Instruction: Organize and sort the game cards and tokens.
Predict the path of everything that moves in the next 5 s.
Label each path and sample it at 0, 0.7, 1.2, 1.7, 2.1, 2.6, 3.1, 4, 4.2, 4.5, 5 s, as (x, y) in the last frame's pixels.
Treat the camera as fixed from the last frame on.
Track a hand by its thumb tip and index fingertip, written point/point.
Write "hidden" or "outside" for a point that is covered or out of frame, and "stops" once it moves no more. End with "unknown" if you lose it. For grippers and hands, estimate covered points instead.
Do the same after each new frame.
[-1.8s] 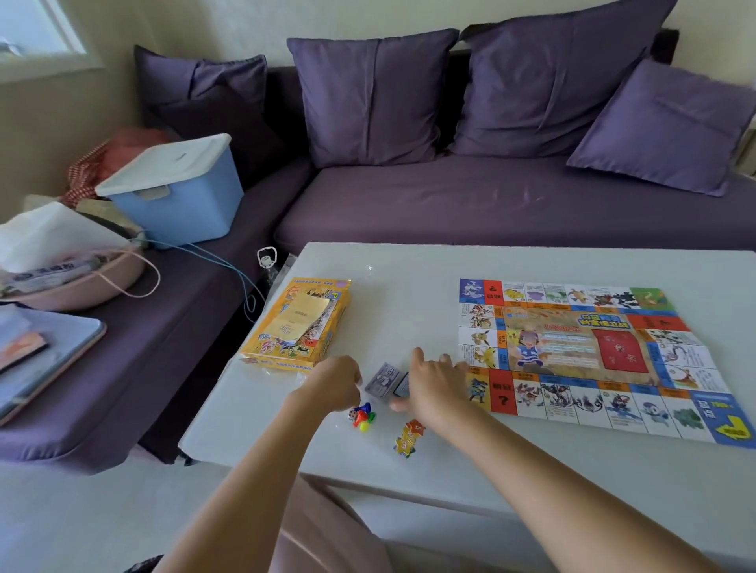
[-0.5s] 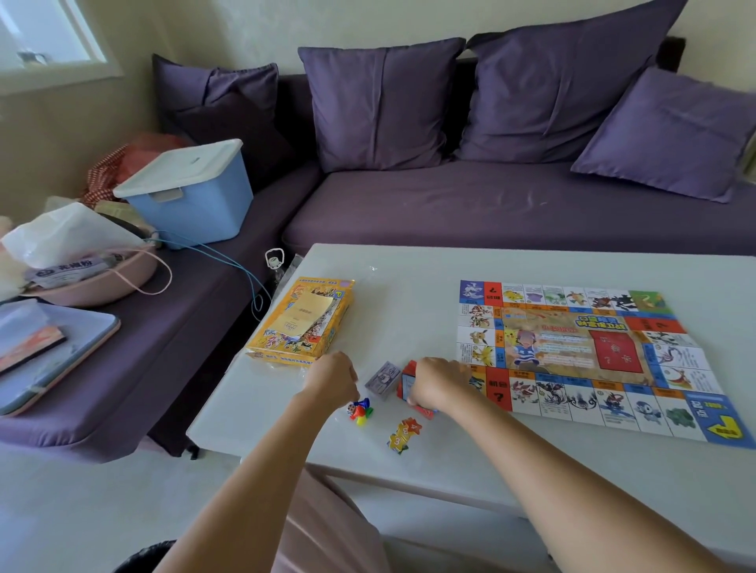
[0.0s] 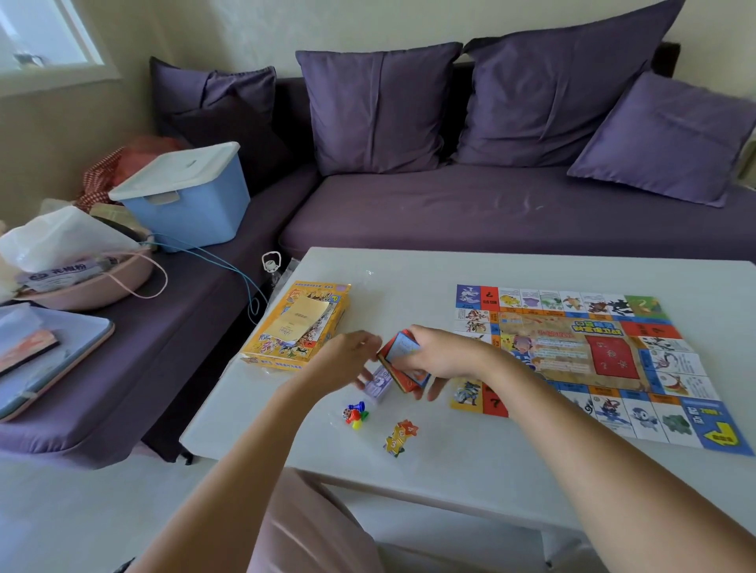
stack of colorful game cards: (403, 359) (315, 360) (269, 398) (255, 404) (246, 410) stops
stack of purple play money: (378, 383) (378, 383) (378, 383) (378, 383) (372, 388) (374, 385) (377, 343) (343, 372) (340, 377) stops
left hand: (376, 342)/(378, 350) (305, 345)/(308, 363) (258, 384)/(256, 401) (245, 391)/(241, 405) (239, 386)/(234, 407) (351, 400)/(348, 386) (350, 352)/(352, 366) (342, 371)/(349, 379) (341, 378)/(346, 386) stops
right hand: (391, 358)/(397, 358) (359, 342)/(369, 330) (365, 375)/(380, 364) (367, 381)/(380, 352) (367, 388)/(382, 353) (371, 383)/(383, 369) (370, 337)/(377, 337) (372, 359)/(383, 370) (376, 380)/(391, 369) (367, 382)/(388, 368) (370, 388)/(387, 367)

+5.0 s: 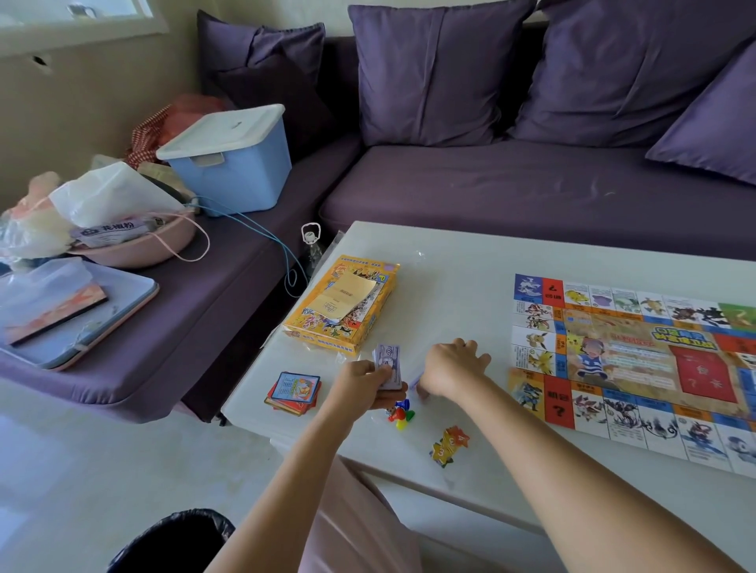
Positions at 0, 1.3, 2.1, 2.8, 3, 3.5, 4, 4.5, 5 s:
stack of purple play money: (387, 366) (388, 369) (384, 369) (407, 357) (416, 353) (385, 352) (336, 378) (371, 400) (369, 398)
purple play banknote: (416, 386) (417, 386) (429, 359) (420, 338) (418, 343) hidden hidden hidden hidden
clear plastic tray: (428, 416) (428, 416) (428, 416) (428, 416) (428, 416) (428, 416) (428, 408) (512, 377) (513, 361)
bunch of colorful pawns and die: (400, 413) (400, 413) (400, 413) (400, 413) (400, 413) (400, 413) (389, 419) (475, 399) (474, 385)
bunch of colorful star tokens: (449, 445) (449, 445) (449, 445) (449, 445) (449, 445) (449, 445) (441, 453) (546, 416) (551, 396)
left hand: (388, 368)/(395, 374) (388, 368)/(393, 374) (387, 368)/(393, 374) (396, 348)/(418, 361) (411, 354)/(422, 358) (381, 355)/(390, 354) (325, 376)/(328, 371) (363, 394)/(368, 390) (458, 357)/(439, 351)
right hand: (419, 380)/(437, 358) (410, 392)/(442, 358) (431, 355)/(449, 354) (417, 336)/(408, 323) (412, 333)/(404, 316) (452, 330)/(447, 302) (488, 355)/(475, 354) (548, 311)/(520, 306) (529, 293)/(504, 297)

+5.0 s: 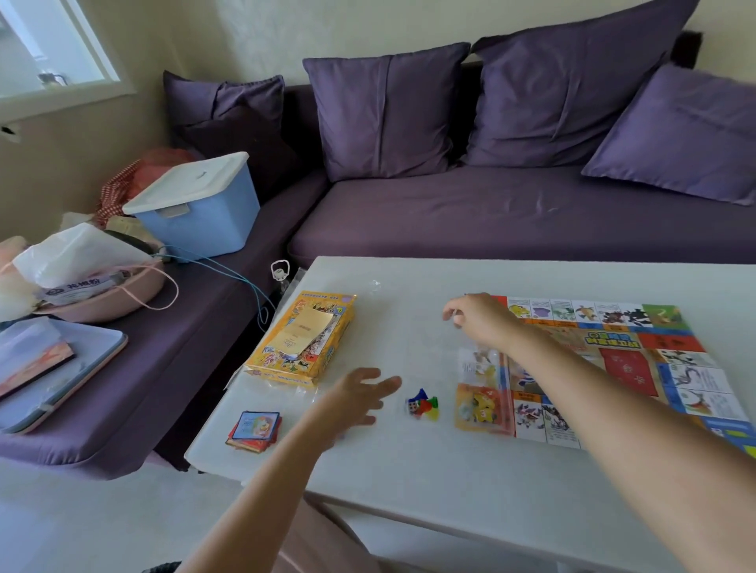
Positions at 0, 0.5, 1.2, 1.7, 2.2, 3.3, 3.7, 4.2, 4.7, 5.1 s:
clear plastic tray: (452, 378) (416, 356) (377, 335) (370, 331) (346, 322) (292, 338) (302, 335) (306, 320) (341, 317) (360, 309)
bunch of colorful pawns and die: (422, 404) (397, 387) (376, 365) (371, 365) (342, 357) (289, 374) (302, 372) (314, 369) hidden hidden
bunch of colorful star tokens: (482, 408) (454, 376) hidden hidden hidden hidden (364, 465) (371, 453) stops
left hand: (397, 379)/(385, 375) (394, 357)/(405, 361) (368, 335)/(391, 347) (362, 333)/(382, 346) (329, 331)/(345, 329) (276, 348)/(295, 347) (278, 344)/(304, 347) (289, 345)/(308, 346) (327, 332)/(338, 344) (346, 328)/(347, 338)
right hand: (465, 313)/(445, 318) (442, 326)/(442, 335) (396, 331)/(423, 351) (389, 326)/(416, 359) (423, 303)/(441, 339) (361, 429)/(365, 426) (362, 408)/(359, 418) (339, 343)/(338, 342) (326, 374)/(339, 350) (335, 347)/(368, 347)

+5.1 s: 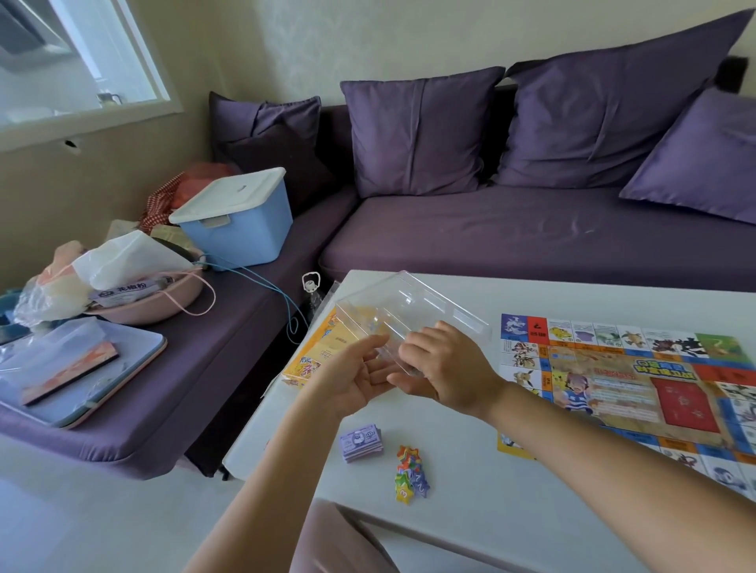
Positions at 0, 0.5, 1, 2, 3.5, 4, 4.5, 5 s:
clear plastic tray: (411, 325) (414, 326) (412, 321) (283, 330) (301, 306) (337, 334) (333, 339) (334, 341)
left hand: (393, 343)/(395, 353) (403, 346)/(404, 354) (400, 344)/(410, 349) (279, 343)/(290, 348) (299, 330)/(298, 329) (324, 309)/(327, 317) (315, 317)/(320, 328) (293, 332)/(302, 330)
right hand: (386, 361)/(416, 363) (403, 338)/(419, 366) (391, 332)/(433, 358) (382, 407)/(394, 408) (433, 378)/(429, 367) stops

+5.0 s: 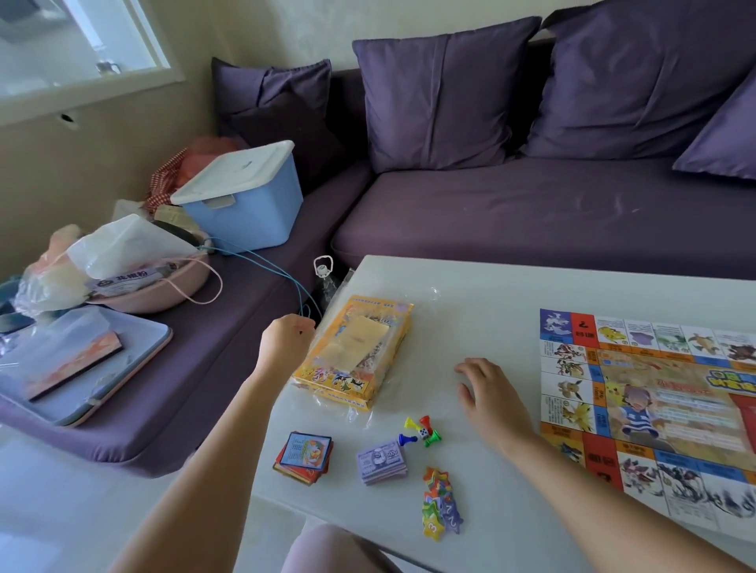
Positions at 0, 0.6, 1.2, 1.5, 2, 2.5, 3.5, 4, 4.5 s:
stack of colorful game cards: (304, 456) (305, 467) (295, 480) (295, 483) (495, 483) (725, 571) (589, 537) (580, 543) (564, 543)
blue-bordered character card: hidden hidden hidden hidden (494, 483) (733, 571) (634, 561) stops
red chance card: hidden hidden hidden hidden hidden hidden (553, 509) (555, 522) (543, 525)
left hand: (303, 332)/(313, 331) (308, 490)/(316, 433) (314, 487)/(293, 453) (317, 485)/(293, 460) (505, 442)/(503, 441) (694, 523)/(682, 515) (604, 528)/(605, 516) (585, 540)/(587, 524) (583, 545)/(573, 524)
right hand: (462, 386)/(459, 372) (472, 411)/(462, 381) (477, 425)/(468, 392) (474, 437)/(468, 402) (584, 476)/(568, 458) outside/(653, 437) (597, 543)/(622, 556) (607, 546)/(623, 561) (607, 545)/(599, 535)

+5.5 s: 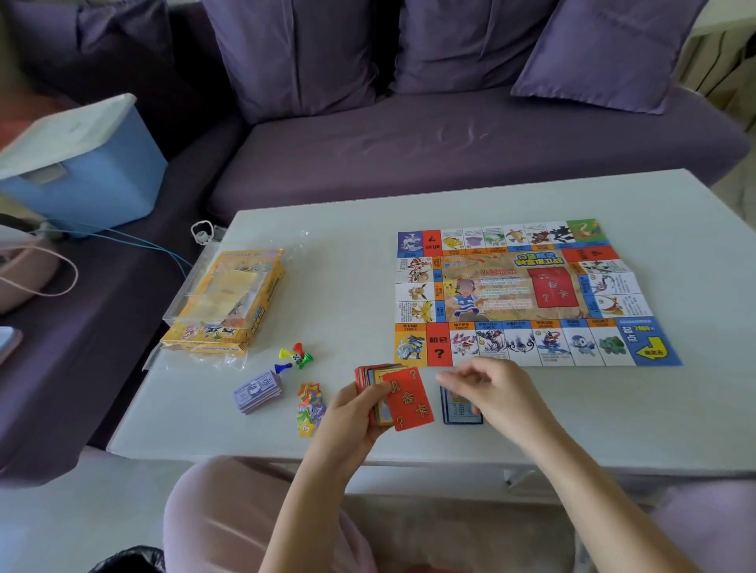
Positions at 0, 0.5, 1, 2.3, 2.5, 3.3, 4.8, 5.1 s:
stack of colorful game cards: (378, 392) (343, 390) (356, 389) (379, 369) (388, 369) (391, 382) (376, 375) (399, 387)
red chance card: (409, 398) (409, 398) (410, 419) stops
yellow character card: (383, 396) (361, 389) (390, 391) (469, 352) (466, 392) (469, 377) (460, 419) (460, 419)
blue-bordered character card: hidden hidden (362, 388) (443, 359) (467, 413) (450, 384) hidden hidden
blue-bordered character card: hidden hidden hidden (413, 367) (420, 379) (445, 379) hidden hidden
red chance card: hidden hidden hidden (377, 365) (387, 363) (393, 377) (384, 372) (419, 364)
left hand: (388, 383)/(395, 377) (356, 382)/(354, 376) (382, 385)/(387, 376) (408, 362)/(402, 360) (422, 370)/(415, 363) (415, 381)/(411, 374) (407, 366)/(398, 364) (400, 358)/(420, 367)
right hand: (436, 379)/(447, 386) (415, 389)/(438, 407) (382, 389)/(394, 398) (465, 358)/(455, 357) (460, 392)/(456, 383) (464, 372)/(475, 381) (405, 380)/(423, 363) (417, 375)/(426, 375)

